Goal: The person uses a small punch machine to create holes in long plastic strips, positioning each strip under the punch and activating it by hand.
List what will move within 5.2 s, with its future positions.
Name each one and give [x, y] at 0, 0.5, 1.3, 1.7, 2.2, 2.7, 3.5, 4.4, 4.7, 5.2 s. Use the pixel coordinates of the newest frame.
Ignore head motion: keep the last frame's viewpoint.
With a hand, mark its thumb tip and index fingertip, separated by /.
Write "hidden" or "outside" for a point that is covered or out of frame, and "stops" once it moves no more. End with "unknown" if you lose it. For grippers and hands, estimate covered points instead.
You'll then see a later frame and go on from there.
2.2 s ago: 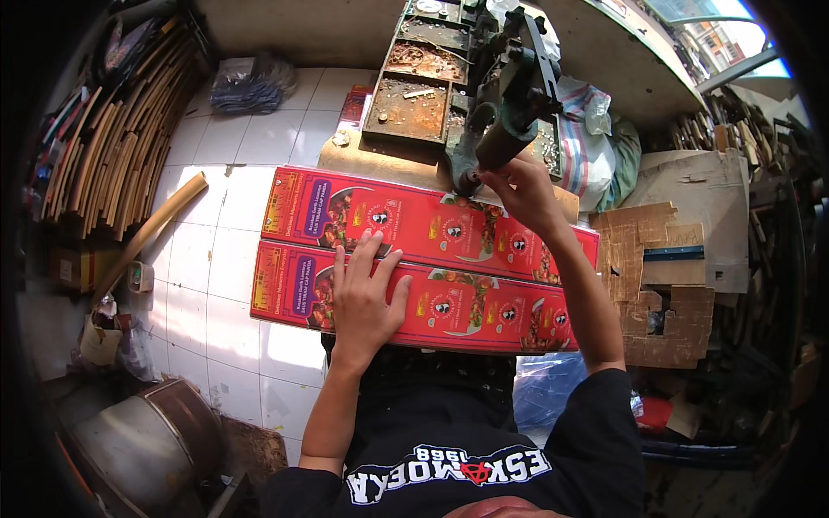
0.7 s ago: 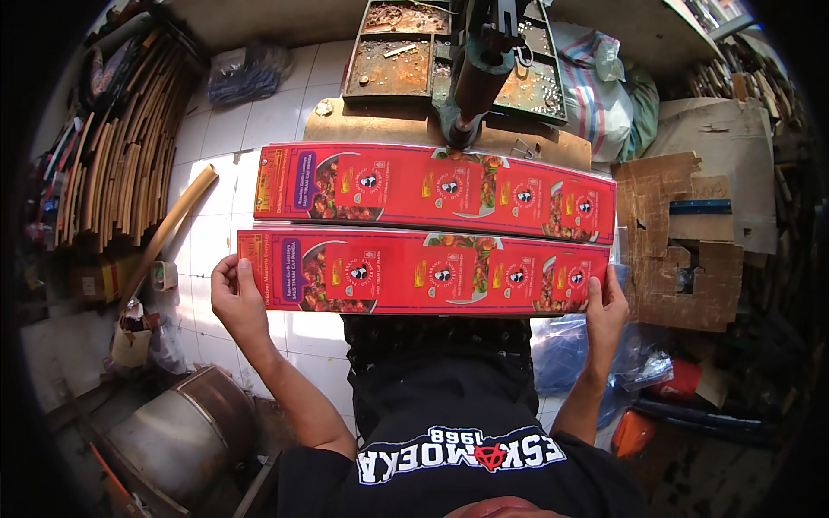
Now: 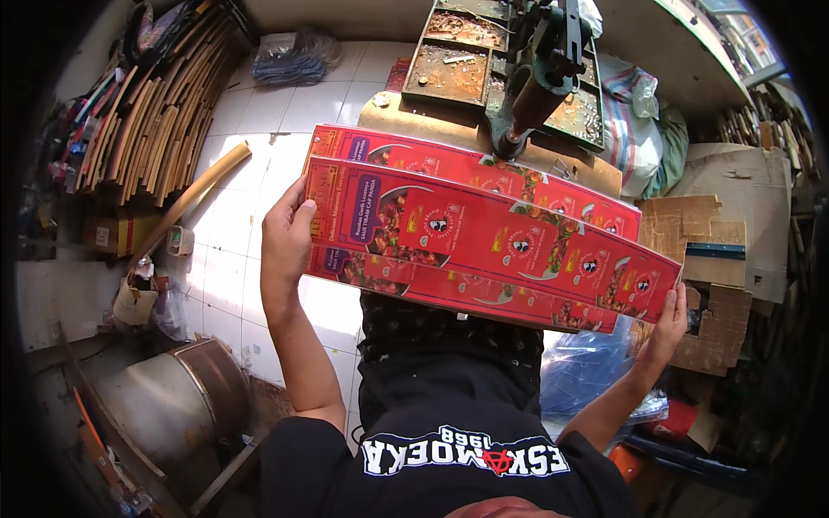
long red printed plastic strip with grey back: [486, 240] [475, 254] [540, 276] [536, 258] [535, 250] [536, 250] [538, 255] [527, 268] stops
left hand: [307, 194]/[311, 174] [292, 210]/[276, 189] [495, 180]/[489, 166] [484, 169]/[485, 161] [486, 164]/[488, 160] [485, 166]/[488, 161] [477, 161]/[493, 164] [467, 157]/[483, 157] [466, 160]/[483, 160] [466, 165]/[486, 165]
right hand: [673, 292]/[679, 282] [707, 349]/[706, 316] [564, 313]/[579, 276] [567, 297]/[583, 262] [569, 294]/[584, 261] [568, 296]/[583, 263] [570, 292]/[584, 259] [608, 157]/[608, 156] [591, 110]/[593, 108] [586, 101]/[590, 103]

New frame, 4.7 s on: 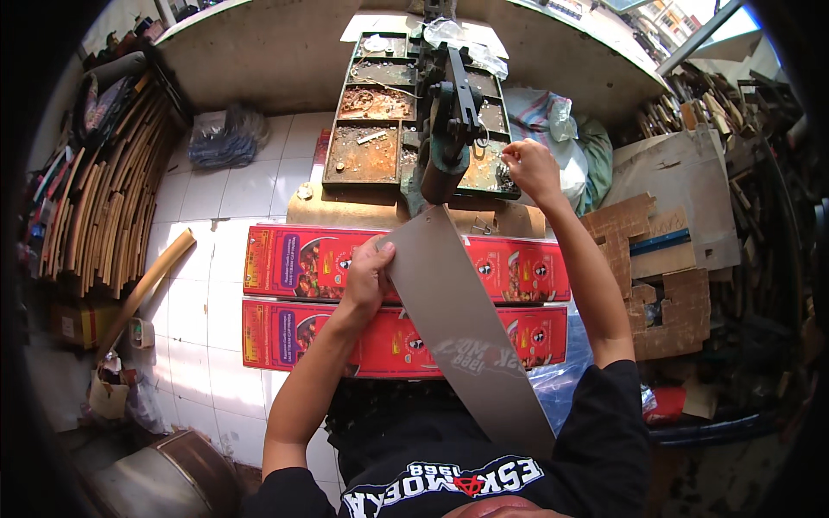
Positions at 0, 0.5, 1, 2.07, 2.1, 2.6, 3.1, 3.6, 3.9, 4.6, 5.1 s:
long red printed plastic strip with grey back: [461, 330] [460, 327] [445, 331] [453, 336] [450, 336] [478, 335] [495, 315] stops
left hand: [390, 239]/[407, 234] [391, 244]/[410, 239] [386, 241]/[408, 231] [379, 239]/[401, 228] [377, 239]/[400, 227] [399, 241]/[414, 237] [423, 231]/[425, 228] stops
right hand: [505, 156]/[508, 154] [500, 148]/[504, 149] [446, 192]/[442, 188] [491, 269]/[488, 241] [492, 264]/[492, 231] [519, 391]/[512, 355] [523, 341]/[530, 305] stops

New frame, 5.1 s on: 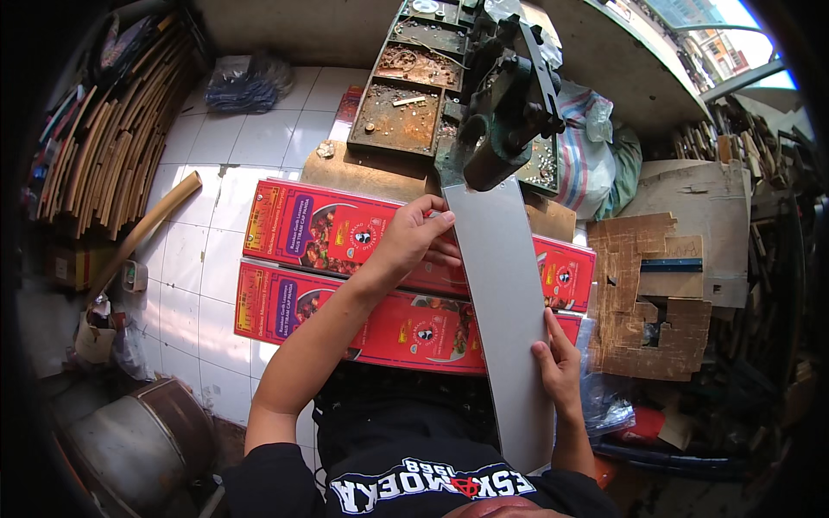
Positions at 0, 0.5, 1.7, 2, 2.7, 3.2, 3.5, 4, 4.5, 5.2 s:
long red printed plastic strip with grey back: [510, 319] [510, 317] [485, 354] [464, 358] [507, 312] [470, 302] [440, 254] stops
left hand: [451, 213]/[456, 213] [450, 213]/[453, 214] [442, 302]/[469, 281] [419, 316]/[435, 290] [363, 295]/[383, 268] [299, 289]/[298, 271] [258, 300]/[246, 281] [294, 299]/[286, 281] [305, 295]/[303, 280] [477, 364]/[478, 349]
right hand: [536, 343]/[549, 309] [536, 343]/[549, 308] [523, 477]/[479, 413] [506, 494]/[492, 402] [531, 386]/[571, 342] [503, 365]/[506, 313] [450, 301]/[437, 238] [698, 516]/outside outside/[653, 517] [468, 310]/[481, 301]

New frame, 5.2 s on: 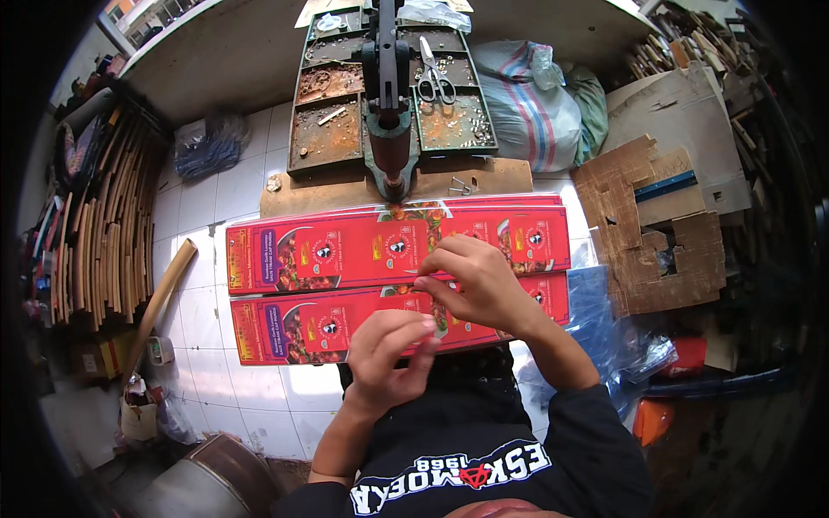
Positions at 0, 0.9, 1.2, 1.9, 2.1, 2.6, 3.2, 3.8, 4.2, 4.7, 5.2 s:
left hand: [438, 336]/[429, 321] outside [405, 318]/[408, 299] [265, 283]/[229, 274] [265, 283]/[228, 274] [267, 283]/[229, 273] [361, 285]/[326, 249] unknown
right hand: [420, 287]/[432, 275] [423, 298]/[413, 271] [464, 282]/[466, 234] [531, 267]/[566, 221] [535, 264]/[569, 222] [536, 267]/[569, 224] [522, 265]/[558, 221] [481, 132]/[479, 124] [466, 117]/[467, 115] [493, 108]/[481, 108] [498, 112]/[477, 112]

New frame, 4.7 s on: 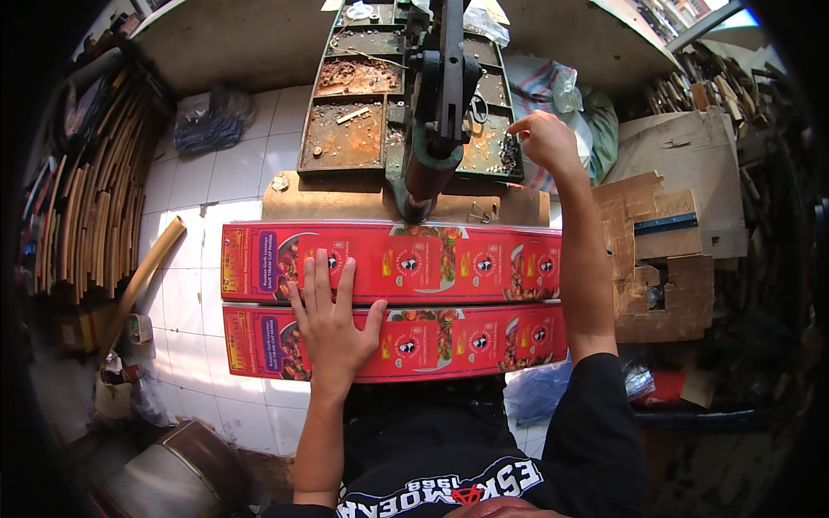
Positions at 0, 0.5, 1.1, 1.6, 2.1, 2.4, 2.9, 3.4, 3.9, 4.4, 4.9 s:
small metal eyelet: hidden hidden hidden hidden hidden hidden hidden hidden [453, 202] [444, 208] [435, 198]
right hand: [525, 133]/[512, 130] [530, 139]/[507, 134] [523, 145]/[496, 131] [516, 145]/[497, 129] [505, 148]/[499, 123] [503, 148]/[498, 122] [502, 139]/[503, 114] [507, 149]/[499, 133] [473, 213]/[456, 185] [474, 224]/[461, 206] [470, 223]/[460, 207]

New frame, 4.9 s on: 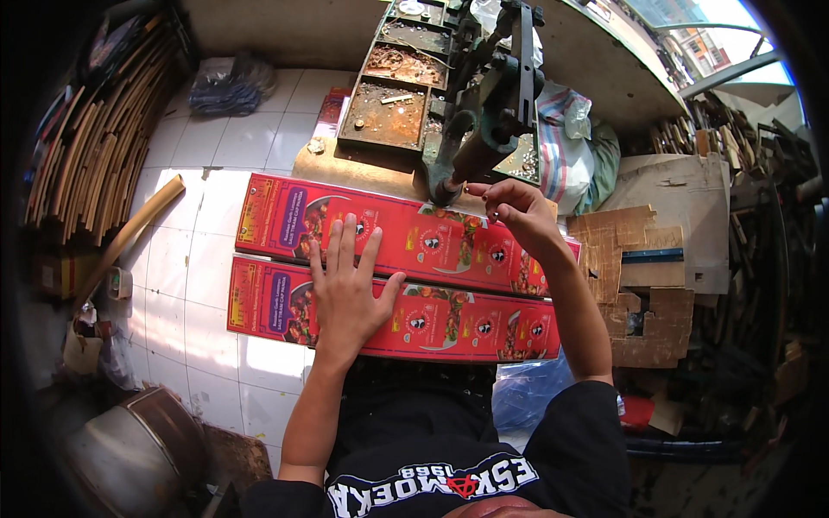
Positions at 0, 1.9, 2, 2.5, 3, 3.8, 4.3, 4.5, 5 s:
right hand: [497, 212]/[487, 198] [466, 230]/[465, 186] [465, 230]/[465, 186] [463, 230]/[462, 186] [472, 255]/[466, 214] [462, 250]/[463, 223] [515, 169]/[516, 157] [519, 150]/[522, 147] [535, 139]/[531, 137]

